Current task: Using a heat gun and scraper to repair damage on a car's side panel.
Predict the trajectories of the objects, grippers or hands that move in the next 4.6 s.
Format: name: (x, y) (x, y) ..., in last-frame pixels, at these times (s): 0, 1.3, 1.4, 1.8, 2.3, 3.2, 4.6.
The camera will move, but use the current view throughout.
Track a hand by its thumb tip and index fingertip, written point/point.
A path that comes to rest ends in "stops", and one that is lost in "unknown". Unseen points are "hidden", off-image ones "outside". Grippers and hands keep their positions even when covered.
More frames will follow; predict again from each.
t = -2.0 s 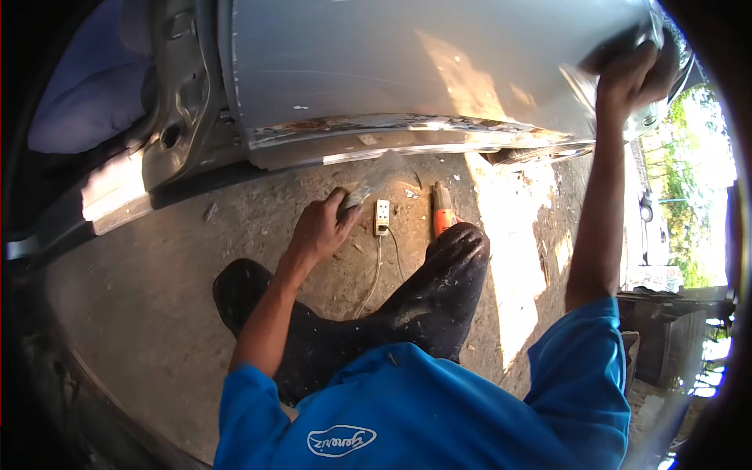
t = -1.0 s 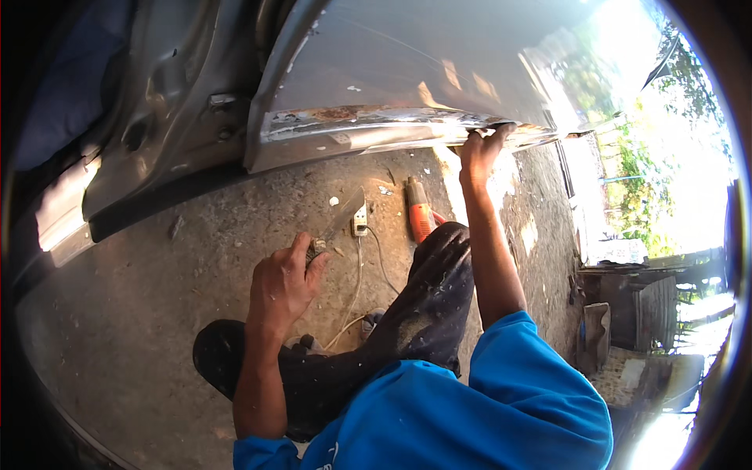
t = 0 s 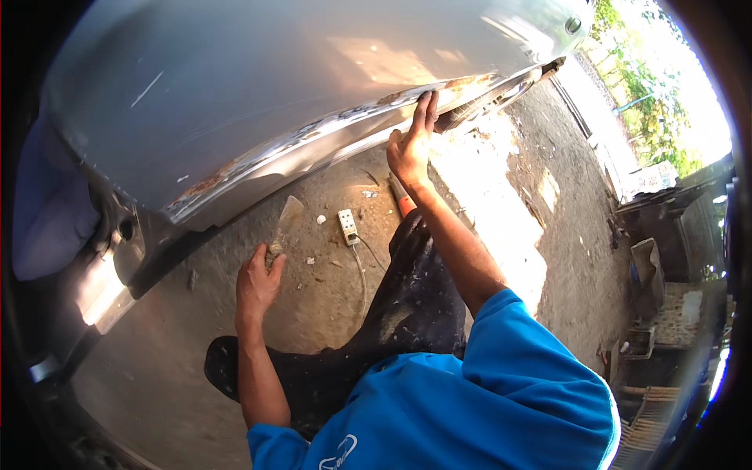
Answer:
metal scraper with worn handle: (282, 235) (405, 127) (385, 151) (393, 153) (431, 119) (432, 117) (473, 95)
left hand: (283, 257)/(272, 251) (394, 162)/(391, 135) (392, 179)/(381, 154) (397, 190)/(380, 154) (437, 142)/(428, 123) (448, 133)/(432, 119) (485, 105)/(469, 96)
right hand: (402, 130)/(429, 90) (372, 153)/(385, 122) (389, 147)/(385, 132) (400, 133)/(391, 138) (428, 109)/(420, 107) (436, 105)/(428, 102) (470, 92)/(465, 89)

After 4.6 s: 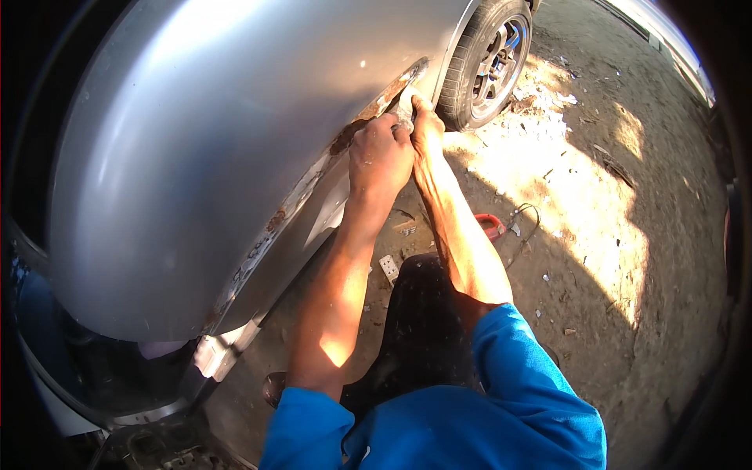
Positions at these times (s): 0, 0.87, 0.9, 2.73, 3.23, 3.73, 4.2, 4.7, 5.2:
metal scraper with worn handle: (404, 112) (254, 340) (253, 342) (285, 370) (278, 366) (278, 364) (270, 337) (269, 323) (262, 304)
left hand: (401, 128)/(389, 123) (256, 366)/(248, 359) (259, 365)/(250, 358) (291, 373)/(283, 372) (293, 377)/(286, 376) (289, 380)/(282, 377) (292, 352)/(280, 353) (279, 328)/(279, 332) (280, 315)/(279, 318)
right hand: (413, 101)/(406, 102) (341, 258)/(336, 247) (320, 253)/(313, 242) unknown

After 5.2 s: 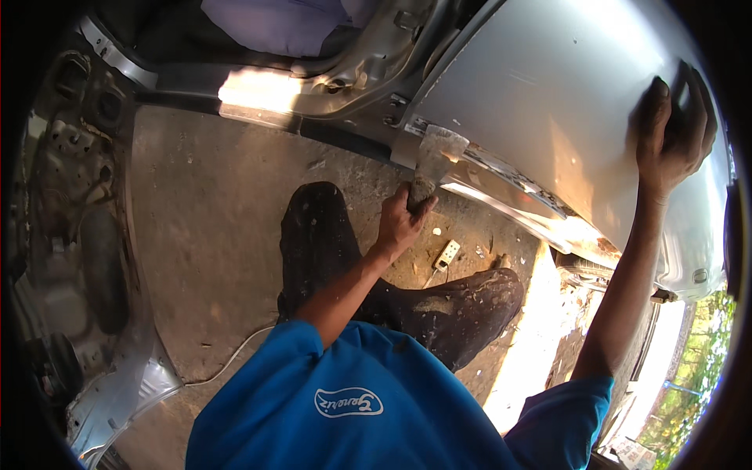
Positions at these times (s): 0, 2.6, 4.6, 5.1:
metal scraper with worn handle: (431, 168) (368, 107) (414, 129) (387, 169)
left hand: (433, 197)/(420, 192) (368, 45)/(351, 53) (446, 116)/(431, 106) (462, 133)/(447, 136)

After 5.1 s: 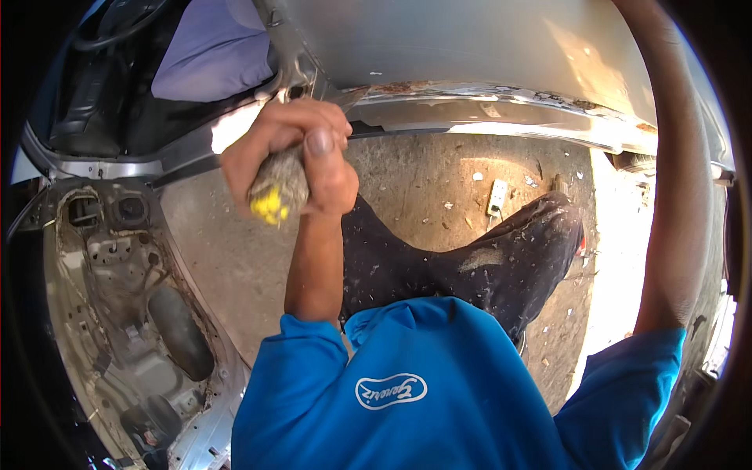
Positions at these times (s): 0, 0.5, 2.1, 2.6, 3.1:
metal scraper with worn handle: (282, 179) (291, 146) (341, 217) (366, 264) (349, 263)
left hand: (335, 96)/(339, 104) (332, 102)/(302, 103) (350, 203)/(331, 207) (357, 268)/(353, 271) (367, 266)/(354, 265)

